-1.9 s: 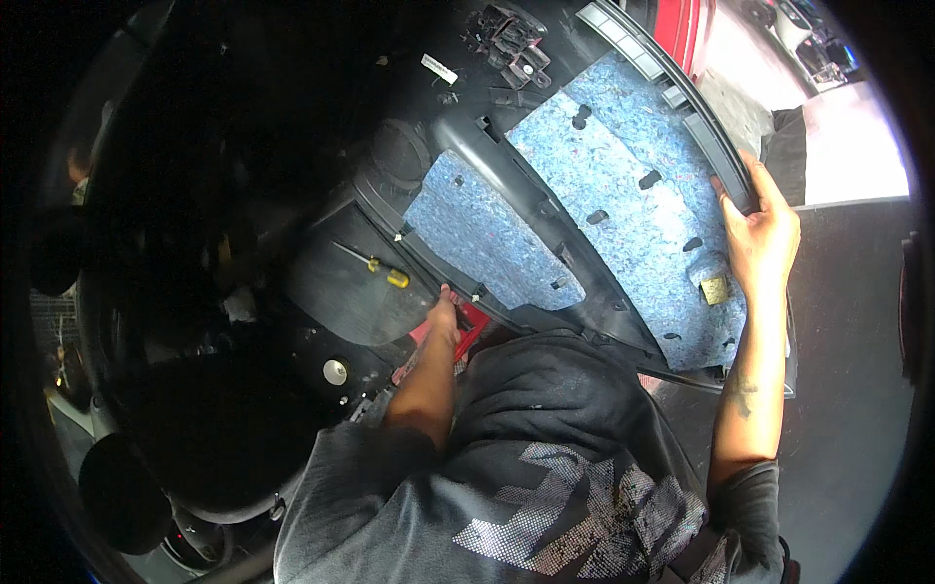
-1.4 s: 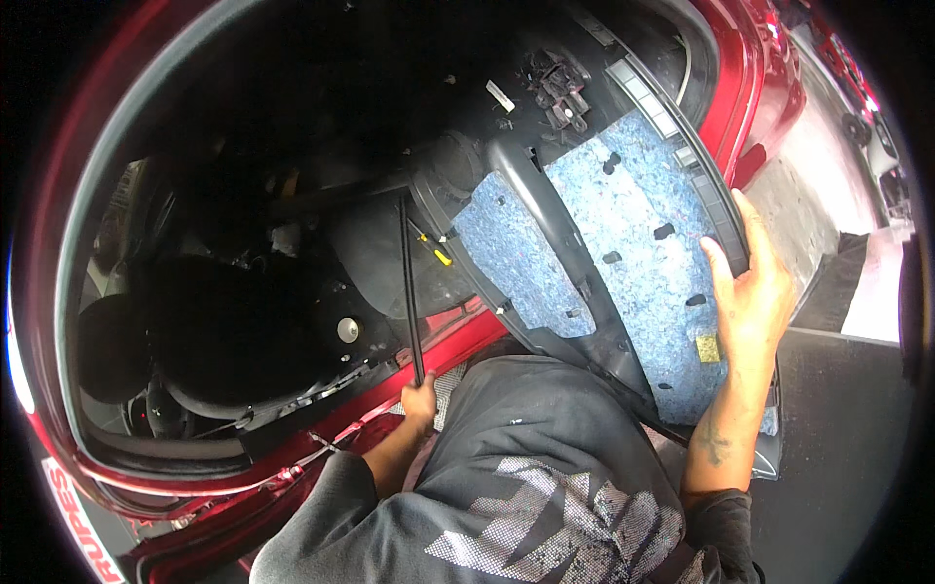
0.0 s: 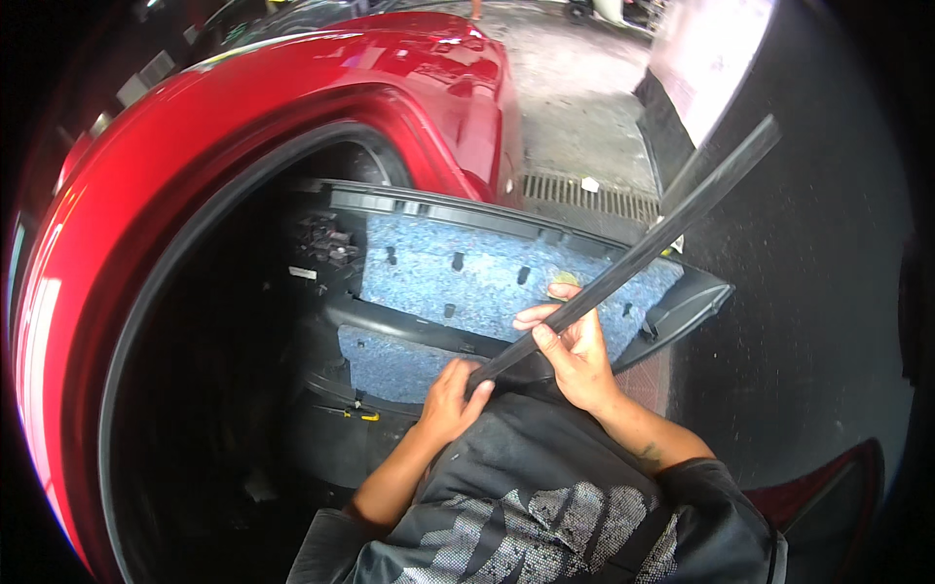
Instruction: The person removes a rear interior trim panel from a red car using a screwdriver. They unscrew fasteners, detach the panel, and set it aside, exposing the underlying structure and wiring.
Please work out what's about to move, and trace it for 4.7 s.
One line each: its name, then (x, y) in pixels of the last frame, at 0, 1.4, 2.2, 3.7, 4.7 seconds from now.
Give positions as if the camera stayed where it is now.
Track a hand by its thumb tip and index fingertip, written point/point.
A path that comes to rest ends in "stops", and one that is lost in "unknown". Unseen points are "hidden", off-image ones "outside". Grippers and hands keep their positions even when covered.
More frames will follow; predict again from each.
black door trim panel with blue felt pads: (438, 304) (438, 304) (477, 306) (469, 311) (478, 307)
long black window seal strip: (614, 277) (441, 241) (531, 238) (520, 244) (535, 240)
left hand: (491, 387)/(480, 370) (266, 226)/(270, 218) (220, 196)/(222, 182) (209, 215)/(206, 203) (232, 194)/(223, 180)
right hand: (541, 325)/(556, 286) (633, 291)/(639, 272) (654, 287)/(671, 280) (652, 282)/(666, 271) (667, 280)/(675, 273)

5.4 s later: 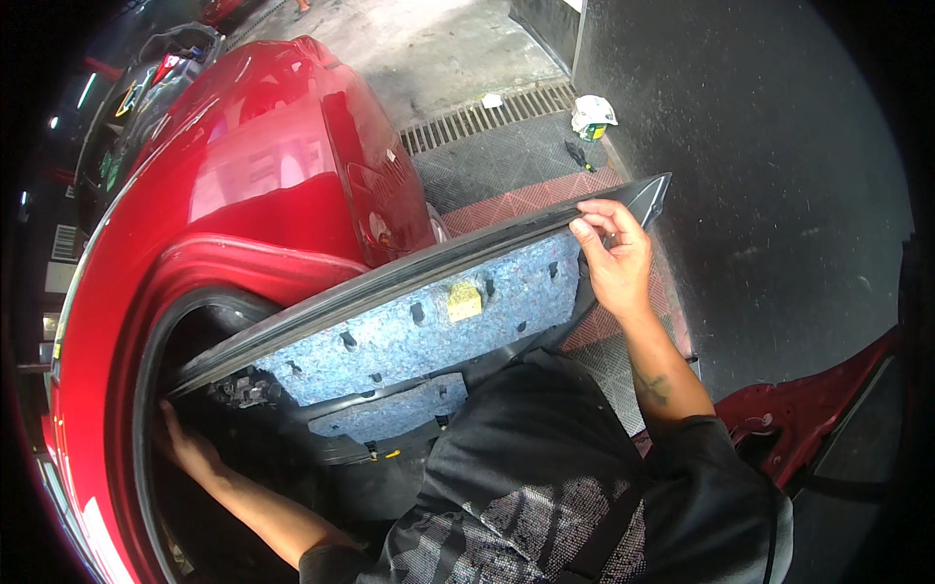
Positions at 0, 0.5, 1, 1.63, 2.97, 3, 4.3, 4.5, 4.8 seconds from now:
black door trim panel with blue felt pads: (394, 359) (396, 360) (396, 361) (397, 359) (381, 361) (380, 361) (354, 413) (346, 412) (344, 415)
long black window seal strip: (392, 291) (392, 292) (392, 299) (393, 292) (372, 302) (370, 304) (334, 354) (327, 352) (317, 354)
left hand: (164, 401)/(145, 390) (167, 406)/(146, 396) (166, 416)/(146, 401) (164, 410)/(147, 397) (170, 407)/(152, 399) (170, 406)/(150, 398) (214, 460)/(196, 464) (208, 468)/(194, 469) (198, 466)/(189, 468)
right hand: (573, 224)/(580, 206) (573, 226)/(581, 209) (573, 239)/(582, 219) (572, 234)/(580, 214) (576, 225)/(579, 190) (573, 228)/(571, 190) (587, 217)/(578, 190) (585, 213)/(581, 184) (579, 218)/(573, 191)

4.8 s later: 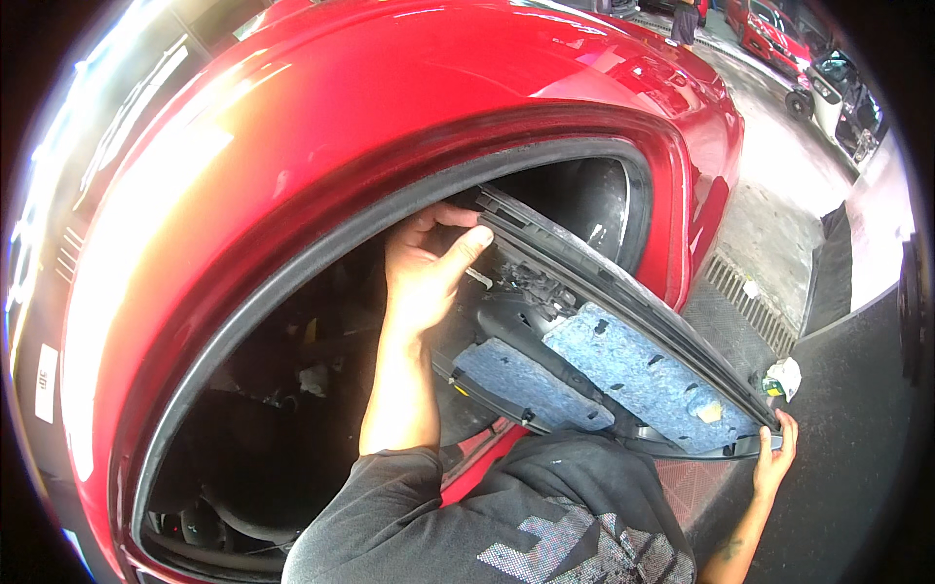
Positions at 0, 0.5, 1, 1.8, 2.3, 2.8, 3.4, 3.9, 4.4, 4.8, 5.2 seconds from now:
long black window seal strip: (640, 315) (639, 311) (631, 325) (618, 341) (618, 341) (619, 341) (630, 345) (631, 344) (620, 347) (621, 345) (622, 335)
left hand: (489, 236)/(471, 223) (480, 226)/(462, 214) (485, 243)/(463, 176) (501, 265)/(465, 192) (505, 270)/(469, 197) (516, 261)/(464, 170) (514, 274)/(475, 189) (514, 271)/(480, 198) (510, 267)/(477, 190) (519, 270)/(498, 204) (517, 254)/(496, 204)

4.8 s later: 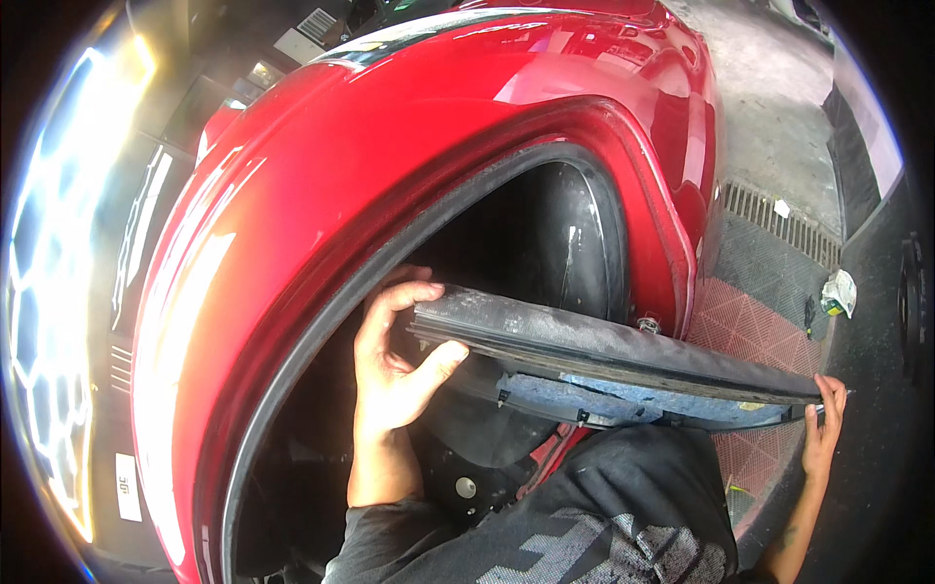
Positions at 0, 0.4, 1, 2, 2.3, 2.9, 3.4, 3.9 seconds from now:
black door trim panel with blue felt pads: (587, 380) (589, 384) (600, 385) (627, 383) (617, 379) (601, 377) (583, 382) (607, 382)
long black window seal strip: (625, 371) (625, 360) (629, 365) (641, 362) (626, 356) (618, 362) (606, 365) (624, 369)
left hand: (472, 354)/(434, 289) (466, 337)/(432, 290) (468, 339)/(429, 288) (497, 349)/(443, 291) (500, 347)/(443, 289) (484, 357)/(425, 271) (483, 354)/(437, 298) (481, 363)/(437, 295)
right hand: (810, 406)/(820, 378) (813, 397)/(820, 372) (812, 397)/(819, 375) (749, 400)/(769, 349) (640, 369)/(662, 321) (626, 381)/(670, 336) (601, 373)/(640, 339) (616, 390)/(652, 330)

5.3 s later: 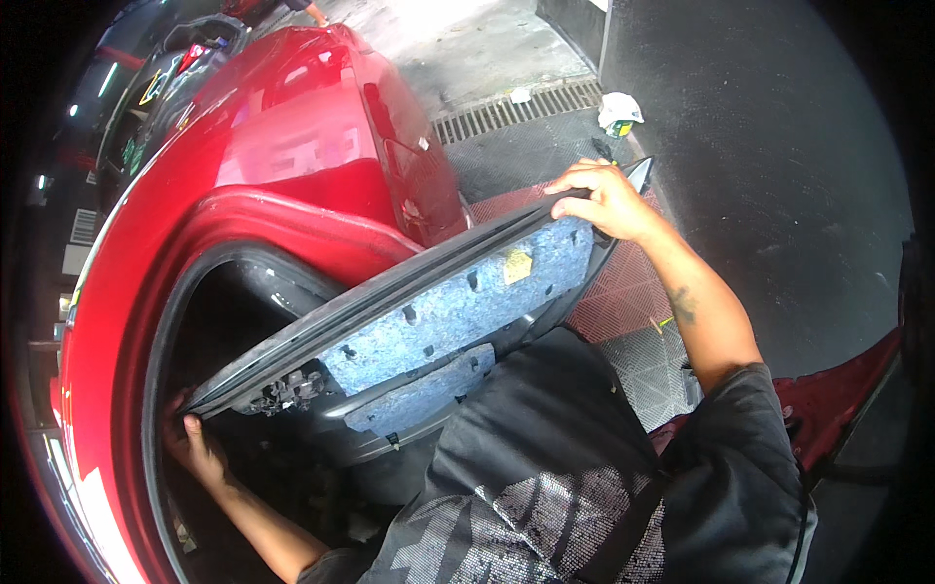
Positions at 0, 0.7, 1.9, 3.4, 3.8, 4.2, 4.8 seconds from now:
black door trim panel with blue felt pads: (416, 339) (407, 355) (365, 395) (391, 366) (444, 368) (468, 352) (479, 325)
long black window seal strip: (402, 292) (379, 288) (321, 311) (324, 278) (385, 285) (387, 275) (356, 273)
left hand: (189, 419)/(178, 394) (183, 390)/(172, 372) (194, 375)/(182, 365) (263, 493)/(261, 487) (477, 501)/(478, 498) (598, 445)/(597, 444) (698, 311)/(697, 312)
right hand: (556, 216)/(551, 196) (573, 195)/(565, 182) (338, 309)/(361, 278) (462, 279)/(407, 243) (444, 290)/(367, 274) (431, 291)/(358, 280) (382, 295)/(361, 297)

